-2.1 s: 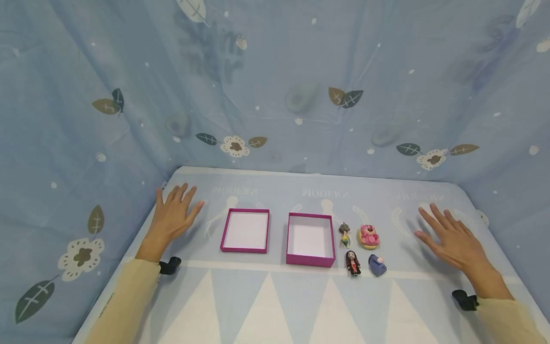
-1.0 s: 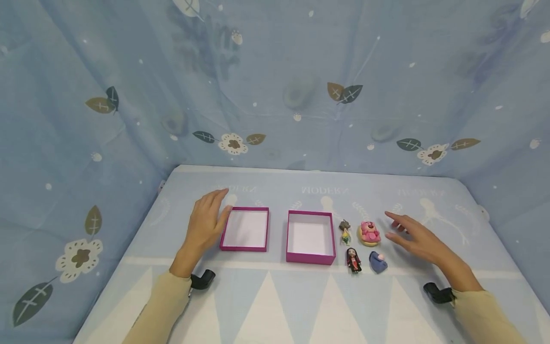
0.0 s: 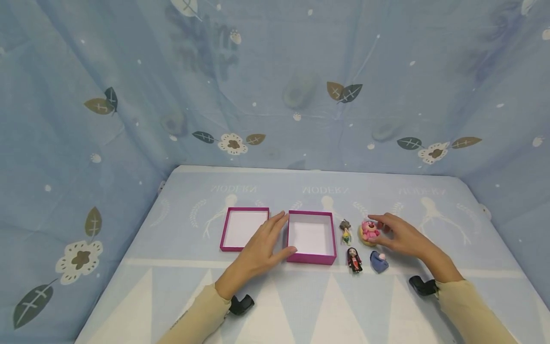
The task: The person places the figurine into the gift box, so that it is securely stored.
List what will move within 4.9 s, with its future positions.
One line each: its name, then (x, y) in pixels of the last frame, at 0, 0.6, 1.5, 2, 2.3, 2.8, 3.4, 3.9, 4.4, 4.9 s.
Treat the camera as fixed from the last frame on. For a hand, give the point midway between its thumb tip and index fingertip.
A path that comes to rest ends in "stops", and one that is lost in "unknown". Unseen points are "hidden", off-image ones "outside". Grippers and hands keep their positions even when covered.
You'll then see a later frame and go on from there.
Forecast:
pink bear figurine: (370, 232) (370, 233) (371, 232) (371, 231) (373, 228) (375, 225) (362, 220) (342, 221) (331, 221) (323, 226)
right hand: (368, 231) (367, 233) (367, 235) (367, 233) (370, 230) (371, 227) (359, 222) (339, 223) (329, 223) (321, 229)

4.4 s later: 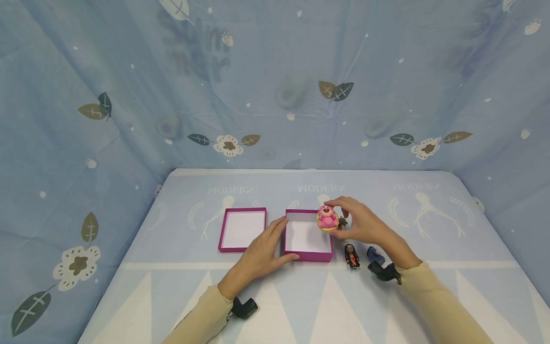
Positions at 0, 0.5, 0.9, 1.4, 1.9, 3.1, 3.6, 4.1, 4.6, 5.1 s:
pink bear figurine: (327, 219) (320, 224) (318, 226) (317, 226) (314, 227) stops
right hand: (325, 220) (318, 226) (316, 227) (315, 227) (312, 228) stops

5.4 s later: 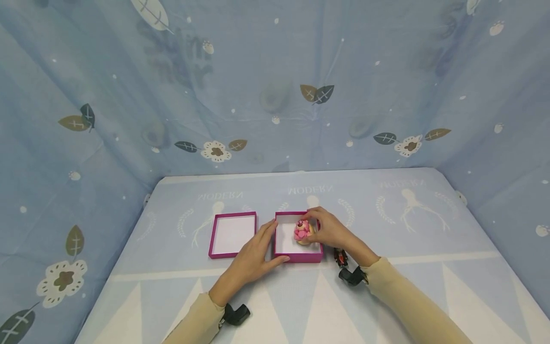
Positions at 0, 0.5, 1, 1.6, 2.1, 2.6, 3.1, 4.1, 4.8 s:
right hand: (299, 232) (298, 232) (300, 233) (300, 234) (301, 231) (335, 222) (364, 250) (362, 251) (364, 255)

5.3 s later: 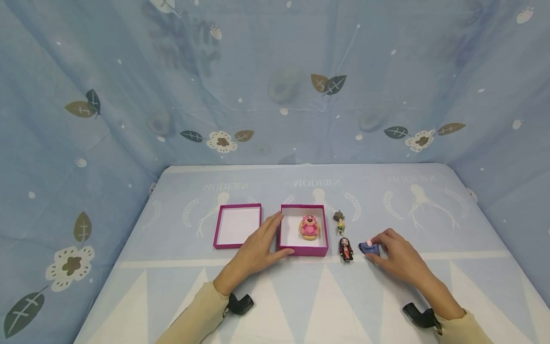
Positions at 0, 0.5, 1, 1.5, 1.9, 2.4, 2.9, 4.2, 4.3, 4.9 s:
blue figurine with pale pink top: (370, 247) (370, 249) (370, 249) (374, 244) (371, 234) (351, 217) (323, 216) (305, 228) (305, 229) (306, 233)
right hand: (367, 251) (373, 254) (369, 253) (373, 248) (371, 238) (351, 221) (324, 220) (305, 232) (304, 232) (305, 236)

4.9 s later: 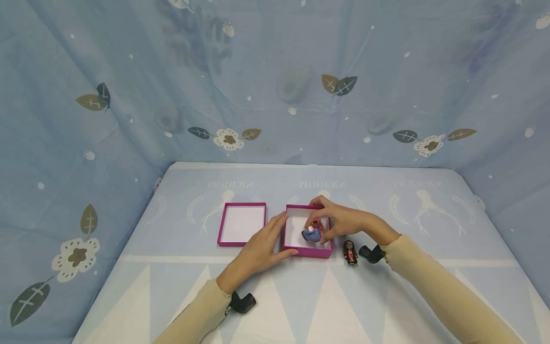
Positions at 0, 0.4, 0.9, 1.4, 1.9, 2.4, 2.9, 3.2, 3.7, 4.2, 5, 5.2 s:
blue figurine with pale pink top: (311, 234) (312, 238) (312, 241) (313, 243) (315, 244) (317, 244) stops
right hand: (310, 237) (311, 241) (312, 243) (313, 244) (313, 245) (315, 245) (316, 244) (314, 243) (322, 227) (342, 216) (344, 228) (342, 225)

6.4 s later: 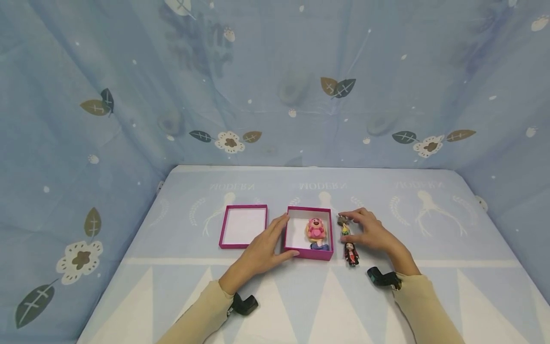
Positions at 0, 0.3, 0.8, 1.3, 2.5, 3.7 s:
small brown-haired figurine in yellow and green: (345, 226) (345, 225) (349, 222) (348, 215) (318, 215) (301, 224)
right hand: (339, 227) (339, 227) (344, 224) (343, 218) (314, 218) (295, 226)

